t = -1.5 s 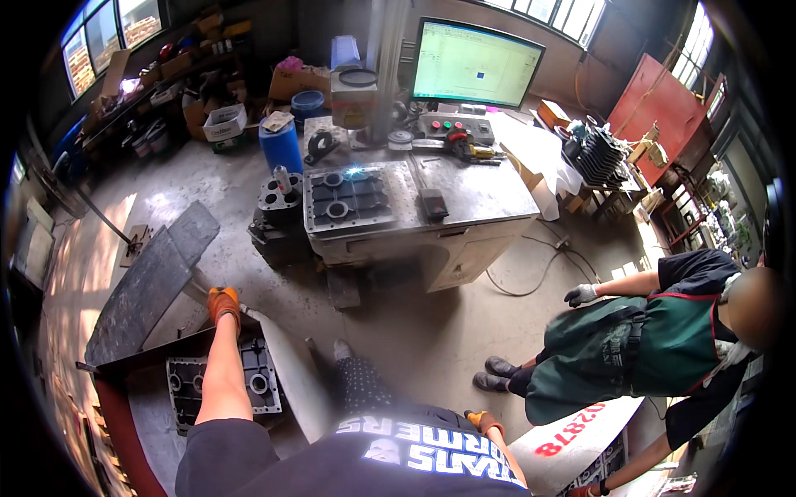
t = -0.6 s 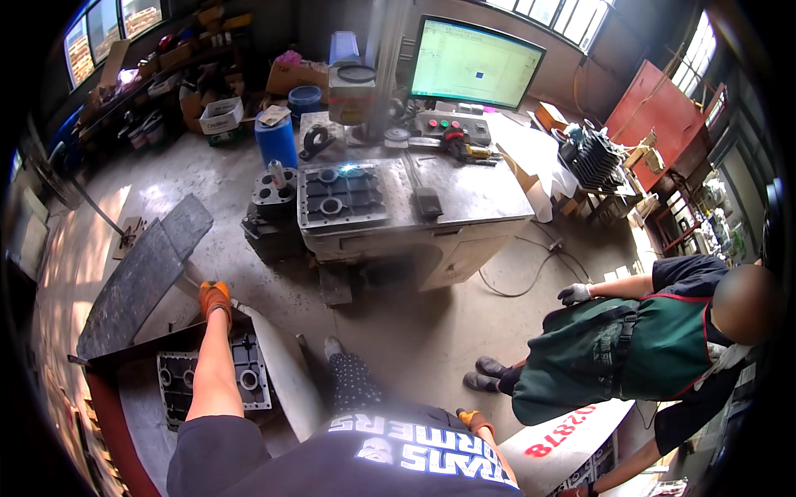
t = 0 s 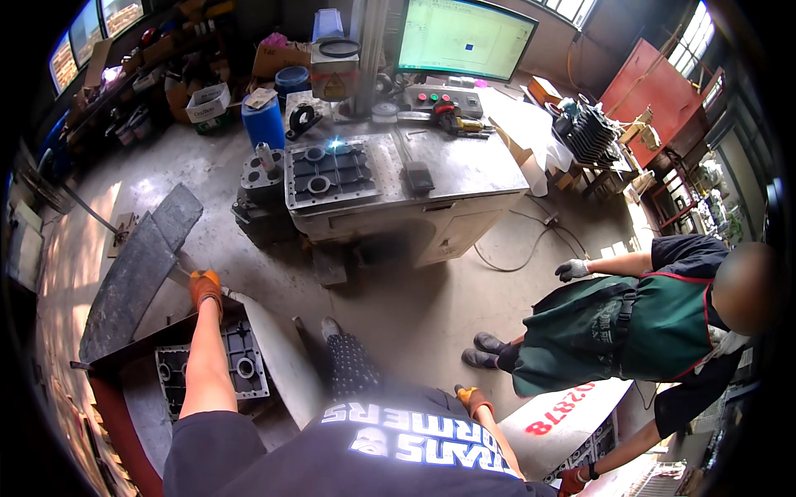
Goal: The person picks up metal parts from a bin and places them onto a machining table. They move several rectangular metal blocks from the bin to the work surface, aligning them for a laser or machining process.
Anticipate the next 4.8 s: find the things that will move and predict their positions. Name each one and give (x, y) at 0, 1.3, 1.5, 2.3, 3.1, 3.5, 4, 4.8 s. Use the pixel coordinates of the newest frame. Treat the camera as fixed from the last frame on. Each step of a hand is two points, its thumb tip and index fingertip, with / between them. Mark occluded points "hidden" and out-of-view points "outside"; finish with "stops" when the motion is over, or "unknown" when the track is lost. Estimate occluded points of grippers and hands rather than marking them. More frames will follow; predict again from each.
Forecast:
left hand: (208, 273)/(205, 275) (204, 293)/(197, 280) (202, 296)/(195, 285) (206, 277)/(206, 278) (212, 289)/(210, 290) (211, 294)/(210, 292) (210, 295)/(209, 294) (266, 191)/(263, 192)
right hand: (457, 387)/(457, 402) (451, 394)/(453, 401) (449, 394)/(452, 393) (435, 359)/(433, 361) (431, 301)/(427, 305) (418, 251)/(414, 249) (524, 147)/(508, 131) (390, 187)/(396, 189)

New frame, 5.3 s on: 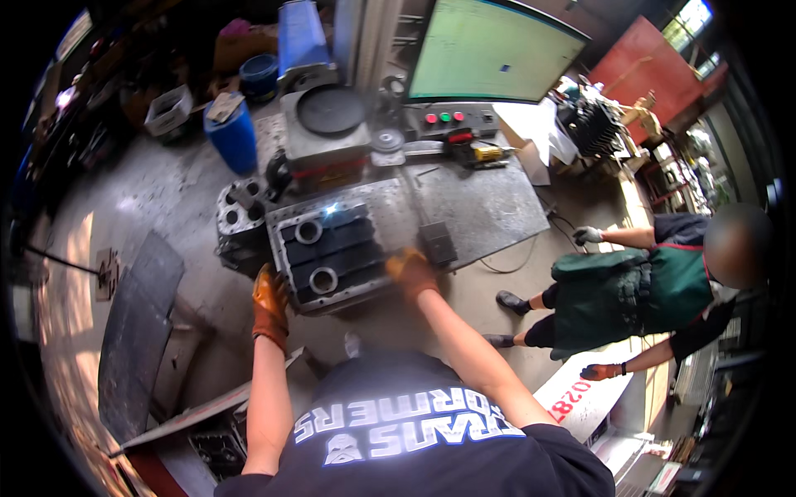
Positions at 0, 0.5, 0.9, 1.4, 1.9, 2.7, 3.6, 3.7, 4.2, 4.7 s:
left hand: (262, 274)/(267, 266) (270, 270)/(275, 264) (269, 269)/(277, 264) (270, 270)/(277, 266) (276, 273)/(280, 266) (273, 274)/(279, 268) (273, 272)/(280, 268) (273, 272)/(279, 268) (272, 273)/(278, 268) (268, 257)/(282, 255)
right hand: (391, 259)/(402, 254) (393, 253)/(398, 250) (392, 253)/(399, 251) (388, 255)/(397, 250) (390, 248)/(399, 247) (390, 253)/(400, 244) (389, 249)/(401, 243) (389, 250)/(400, 243) (389, 254)/(401, 245) (380, 244)/(389, 245)

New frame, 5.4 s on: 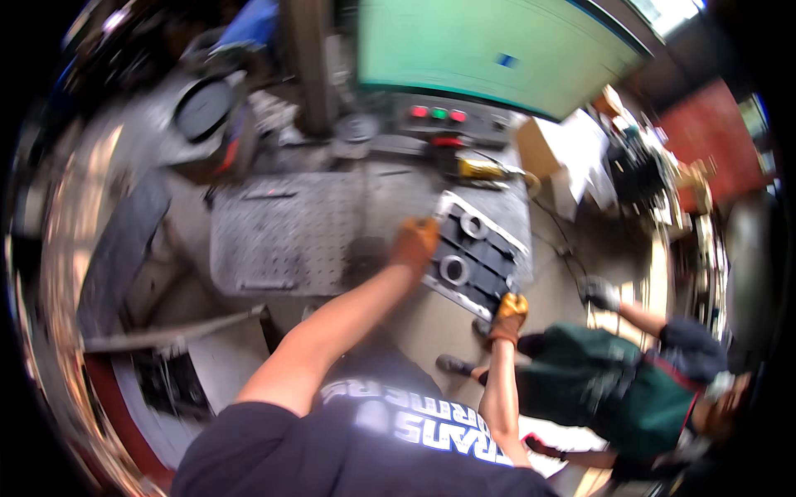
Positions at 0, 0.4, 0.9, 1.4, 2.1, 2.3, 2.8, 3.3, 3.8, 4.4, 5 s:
black ribbed metal cover plate with two round ports: (158, 380) (158, 380) (158, 380) (163, 376) (147, 393) (131, 410) (148, 331) (254, 255) (275, 242) (272, 238) (269, 238)
left hand: (421, 224)/(416, 227) (441, 240)/(432, 219) (164, 397)/(154, 397) (143, 370)/(134, 367) (135, 397)/(128, 398) (119, 411)/(110, 410) (136, 376)/(131, 364) (187, 309)/(193, 296) (222, 277)/(233, 292) (226, 276)/(232, 287) (225, 278)/(227, 292)
right hand: (509, 294)/(506, 298) (515, 274)/(516, 275) (348, 353)/(348, 349) (239, 402)/(240, 397) (277, 400)/(279, 391) (246, 408)/(244, 400) (199, 360)/(199, 354) (306, 270)/(310, 267) (321, 242)/(328, 247) (320, 246)/(335, 246) (327, 239)/(336, 237)

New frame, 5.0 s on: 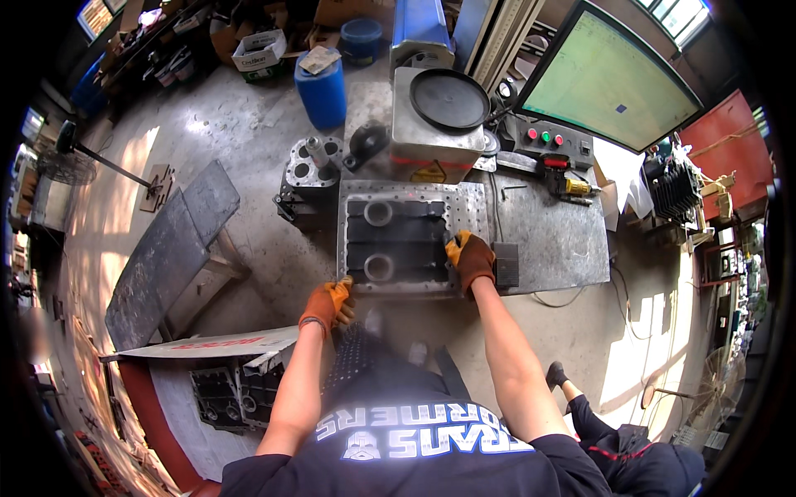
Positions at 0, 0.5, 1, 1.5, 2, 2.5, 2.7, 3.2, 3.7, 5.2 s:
left hand: (345, 282)/(347, 297) (347, 281)/(349, 293) (339, 284)/(349, 292) (342, 278)/(347, 292) (330, 319)/(336, 323) (345, 367)/(343, 369) (374, 350)/(369, 350) (440, 336)/(435, 332) (417, 336)/(412, 332) (345, 354)/(339, 350)
right hand: (452, 244)/(459, 242) (454, 242)/(460, 239) (453, 239)/(461, 239) (466, 274)/(477, 270) (494, 302)/(504, 284) (495, 361)/(500, 359) (495, 389)/(494, 390) (467, 416)/(468, 417) (456, 436)/(456, 438) (476, 413)/(471, 419)

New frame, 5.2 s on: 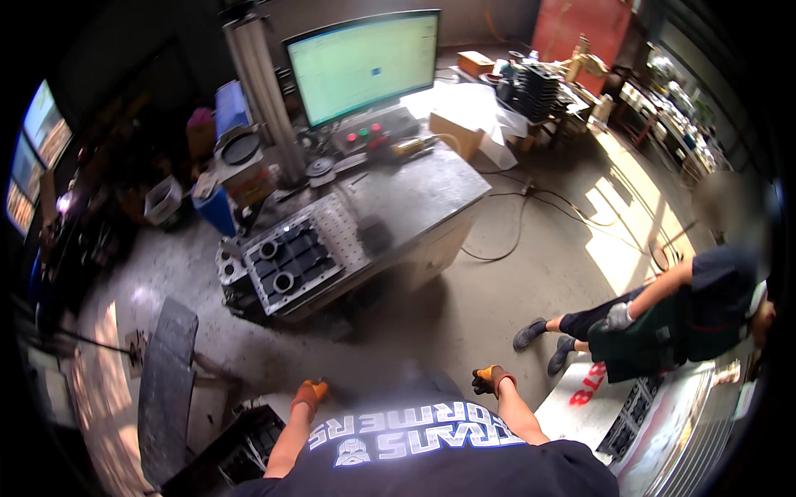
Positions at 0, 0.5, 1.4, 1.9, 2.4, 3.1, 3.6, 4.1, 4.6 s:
left hand: (323, 385)/(321, 387) (326, 394)/(324, 397) (322, 380)/(319, 382) (329, 426)/(328, 428) (232, 396)/(223, 398) (234, 374)/(229, 371) (226, 388)/(221, 381) (232, 395)/(231, 395) (228, 396)/(227, 396)
right hand: (473, 373)/(472, 380) (472, 305)/(468, 320) (464, 271)/(462, 275) (530, 257)/(525, 258) (429, 325)/(430, 328) (459, 368)/(461, 364) (463, 365)/(467, 363) (453, 336)/(453, 344) (632, 398)/(617, 386)

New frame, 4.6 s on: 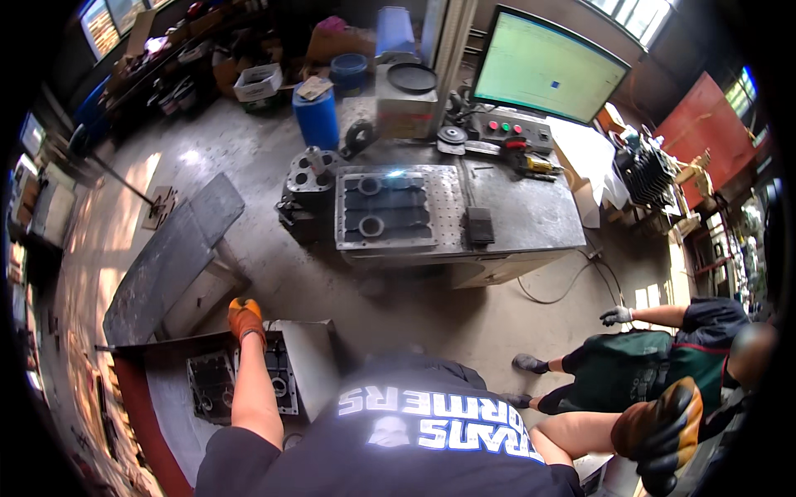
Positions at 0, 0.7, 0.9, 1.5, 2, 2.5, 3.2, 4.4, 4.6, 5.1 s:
right hand: (651, 483)/(646, 472) (481, 359)/(483, 364) (471, 362)/(474, 370) (463, 356)/(466, 365) (468, 360)/(469, 368) (507, 315)/(516, 305) (566, 280)/(558, 274) (481, 352)/(484, 363) (477, 347)/(480, 359) (474, 349)/(477, 362)

